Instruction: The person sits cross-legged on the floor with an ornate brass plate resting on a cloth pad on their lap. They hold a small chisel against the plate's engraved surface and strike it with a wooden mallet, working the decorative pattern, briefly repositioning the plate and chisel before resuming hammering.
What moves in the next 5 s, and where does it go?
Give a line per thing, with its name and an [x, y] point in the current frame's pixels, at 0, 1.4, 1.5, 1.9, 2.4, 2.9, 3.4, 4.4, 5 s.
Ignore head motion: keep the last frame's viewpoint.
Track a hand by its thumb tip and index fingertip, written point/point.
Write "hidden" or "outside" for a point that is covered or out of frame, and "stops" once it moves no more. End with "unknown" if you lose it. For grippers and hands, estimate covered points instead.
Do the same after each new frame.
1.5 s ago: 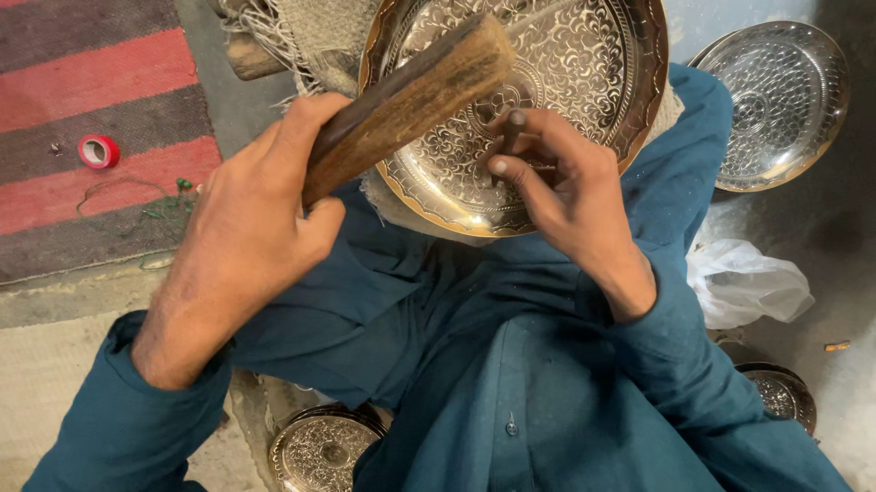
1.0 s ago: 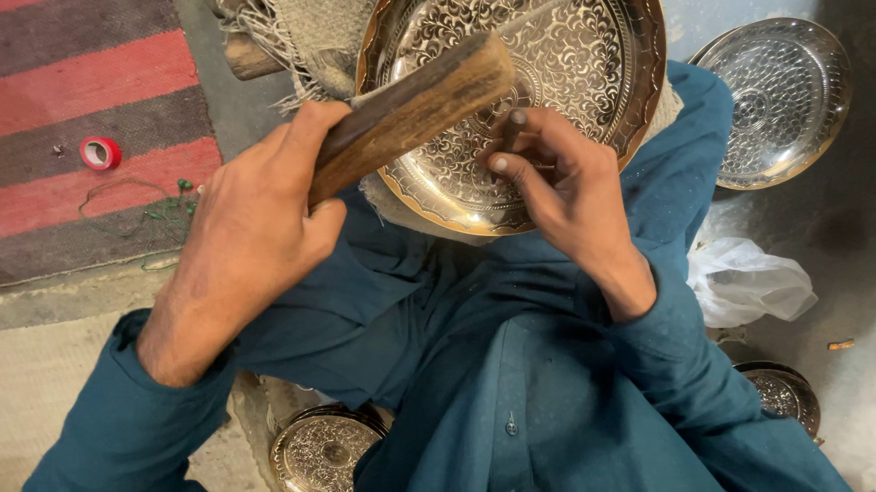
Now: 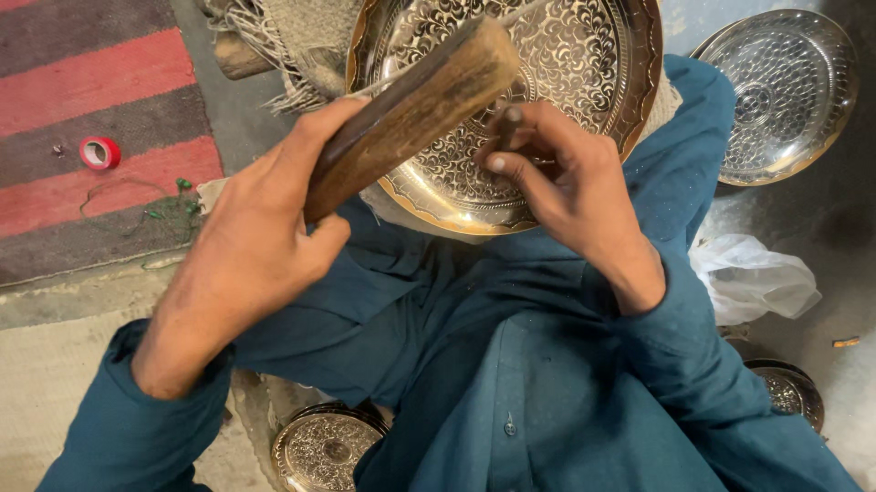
wooden mallet stick: [390, 130] [368, 82] [344, 131] [346, 143] [338, 135] [333, 124] [346, 51] [273, 139] [348, 283]
small metal chisel: [504, 138] [497, 145] [499, 147] [498, 153] [498, 147] [499, 136] [499, 115] [586, 63] [428, 205]
left hand: [333, 211]/[354, 93] [323, 174]/[348, 68] [323, 166]/[349, 60] [321, 163]/[353, 69] [306, 157]/[347, 69] [309, 154]/[331, 55] [308, 148]/[303, 12] [304, 201]/[264, 134] [377, 325]/[340, 278]
right hand: [496, 157]/[501, 119] [491, 164]/[497, 124] [492, 164]/[496, 128] [492, 167]/[495, 128] [493, 167]/[495, 129] [493, 154]/[493, 112] [497, 133]/[497, 87] [560, 75]/[565, 38] [443, 226]/[431, 202]

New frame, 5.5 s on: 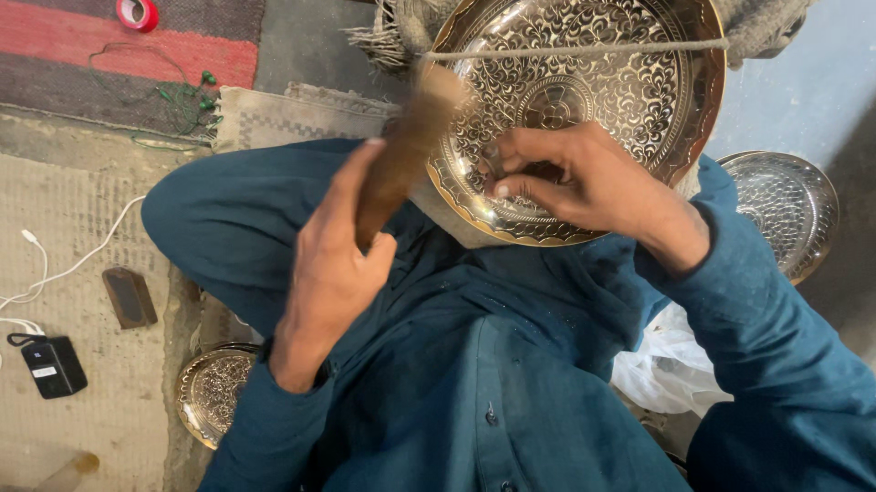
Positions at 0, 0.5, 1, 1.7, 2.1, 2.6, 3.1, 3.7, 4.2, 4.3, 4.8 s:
wooden mallet stick: [393, 175] [390, 167] [386, 160] [381, 168] [382, 157] [339, 148] [337, 217] [390, 201] [390, 143] [394, 171] [392, 132]
small metal chisel: [493, 168] [492, 166] [492, 165] [488, 170] [488, 169] [488, 171] [544, 146] [516, 162] stops
left hand: [383, 228]/[369, 140] [363, 213]/[364, 121] [363, 215]/[364, 128] [351, 204]/[362, 122] [351, 202]/[354, 117] [348, 191]/[324, 111] [370, 253]/[351, 217] [386, 250]/[367, 194] [381, 211]/[364, 113] [357, 206]/[388, 126] [372, 192]/[361, 105]
right hand: [501, 191]/[494, 165] [497, 190]/[494, 168] [497, 192]/[482, 158] [497, 191]/[482, 167] [497, 191]/[485, 167] [499, 193]/[488, 172] [539, 172]/[533, 146] [513, 186]/[514, 156] [513, 184]/[526, 166] [515, 184]/[526, 165] [518, 184]/[524, 156]

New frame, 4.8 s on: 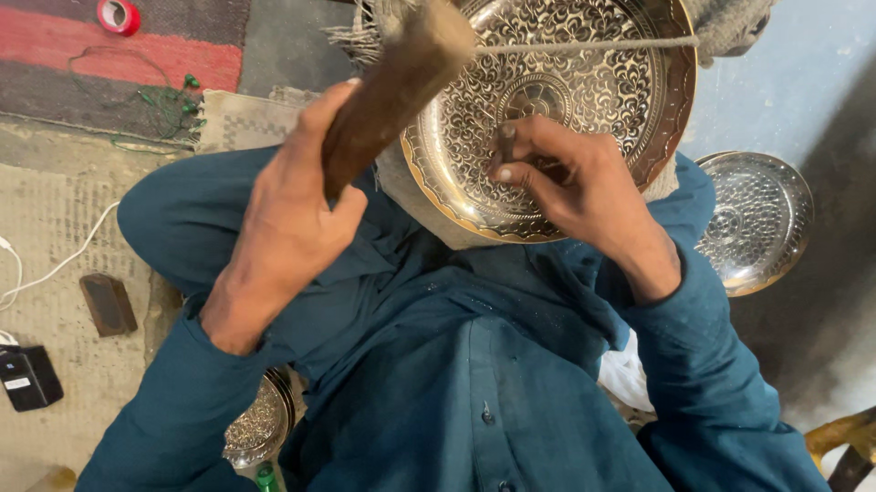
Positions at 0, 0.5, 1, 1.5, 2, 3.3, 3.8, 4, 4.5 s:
wooden mallet stick: [375, 116] [375, 151] [388, 159] [385, 165] [360, 130] [382, 129] [384, 115] [371, 105] [382, 106]
left hand: [354, 179]/[342, 86] [339, 187]/[371, 103] [377, 223]/[362, 137] [348, 210]/[364, 126] [349, 194]/[333, 97] [345, 191]/[353, 96] [335, 179]/[372, 85] [325, 163]/[359, 76] [334, 169]/[358, 76]
right hand: [503, 174]/[509, 147] [509, 173]/[510, 146] [495, 172]/[495, 138] [495, 180]/[496, 149] [495, 177]/[493, 145] [505, 168]/[522, 146] stops

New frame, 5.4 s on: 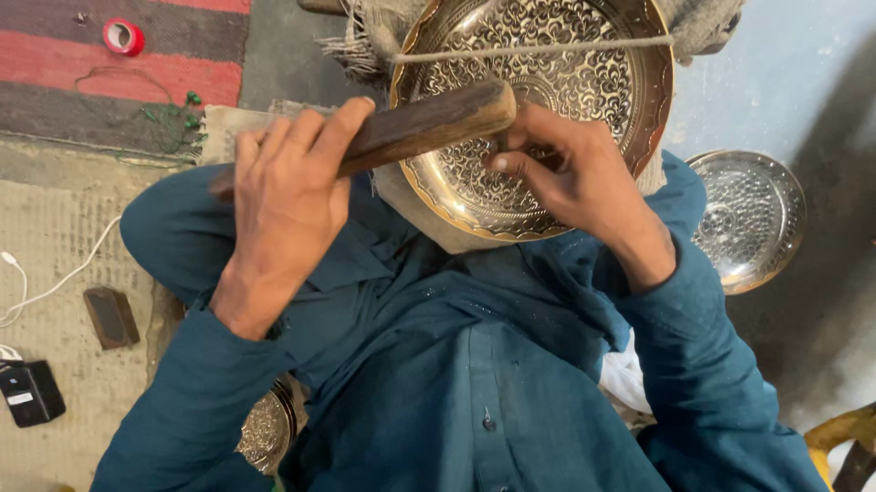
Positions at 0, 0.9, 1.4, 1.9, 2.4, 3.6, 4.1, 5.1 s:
wooden mallet stick: [372, 139] [366, 122] [367, 113] [316, 96] [364, 125] [366, 123] [358, 120] [369, 94]
small metal chisel: [502, 142] [504, 140] [497, 138] [497, 143] [528, 122] [517, 132] [513, 136] [508, 135]
left hand: [337, 166]/[362, 98] [328, 158]/[354, 79] [341, 175]/[327, 109] [344, 156]/[318, 75] [326, 188]/[327, 108] [334, 167]/[356, 75] [332, 131]/[374, 56] [345, 151]/[342, 67]
right hand: [498, 163]/[506, 146] [502, 163]/[499, 132] [496, 165]/[502, 136] [494, 161]/[501, 141] [527, 138]/[540, 132] [503, 149]/[516, 123] [497, 153]/[506, 121] [497, 154]/[501, 121]

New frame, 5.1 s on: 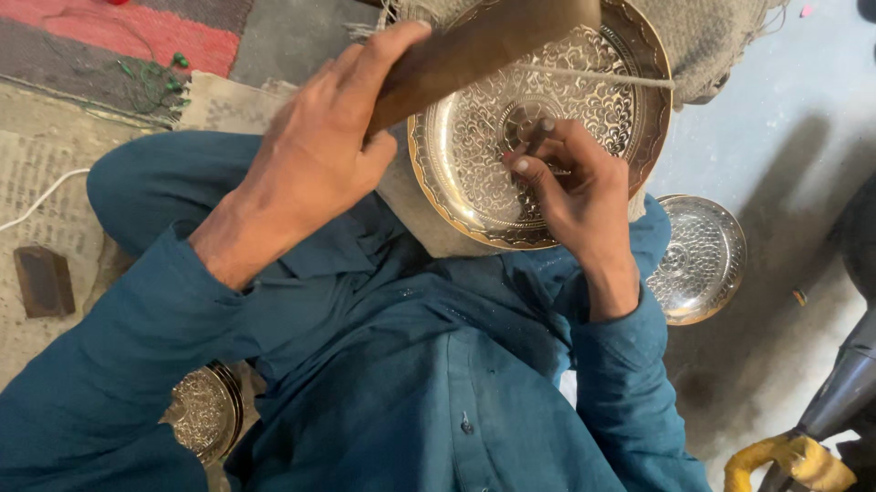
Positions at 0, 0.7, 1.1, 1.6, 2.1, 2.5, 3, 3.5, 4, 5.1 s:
wooden mallet stick: [424, 75] [399, 115] [418, 77] [414, 81] [395, 135] [403, 121] [421, 116] [410, 119] [414, 116] [387, 124]
left hand: [382, 130]/[408, 42] [371, 114]/[432, 59] [374, 137]/[398, 48] [363, 122]/[418, 56] [367, 193]/[366, 122] [368, 185]/[370, 115] [370, 167]/[397, 87] [367, 155]/[402, 79] [368, 160]/[406, 75] [371, 189]/[366, 119]
right hand: [519, 161]/[528, 130] [520, 163]/[524, 139] [525, 158]/[537, 129] [522, 169]/[529, 139] [511, 158]/[522, 146] [507, 157]/[516, 138] [509, 157]/[524, 148] [511, 159]/[518, 142] stops

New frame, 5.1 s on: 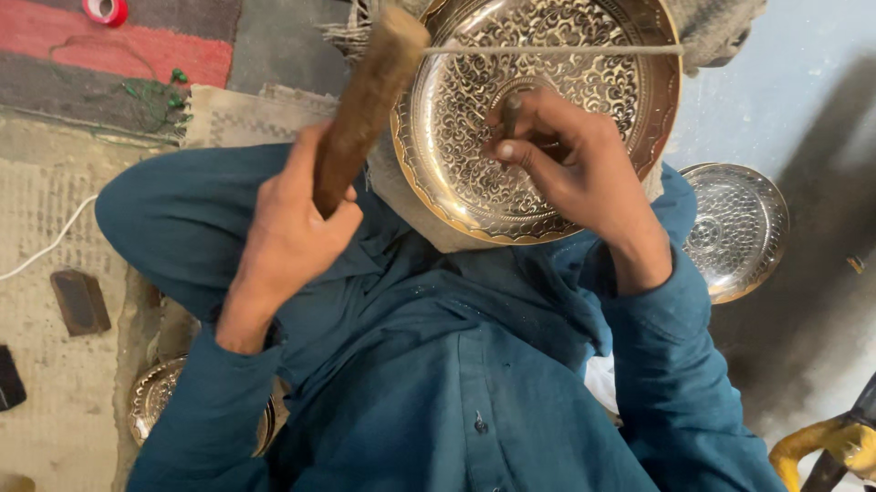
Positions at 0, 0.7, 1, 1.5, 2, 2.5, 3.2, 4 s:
wooden mallet stick: [359, 123] [363, 136] [359, 125] [364, 117] [382, 104] [395, 83] [395, 62] [382, 65]
left hand: [350, 194]/[335, 120] [326, 171]/[355, 86] [351, 205]/[331, 118] [334, 176]/[330, 98] [335, 165]/[350, 79] [348, 128]/[376, 39] [337, 113]/[382, 24] [337, 131]/[358, 26]

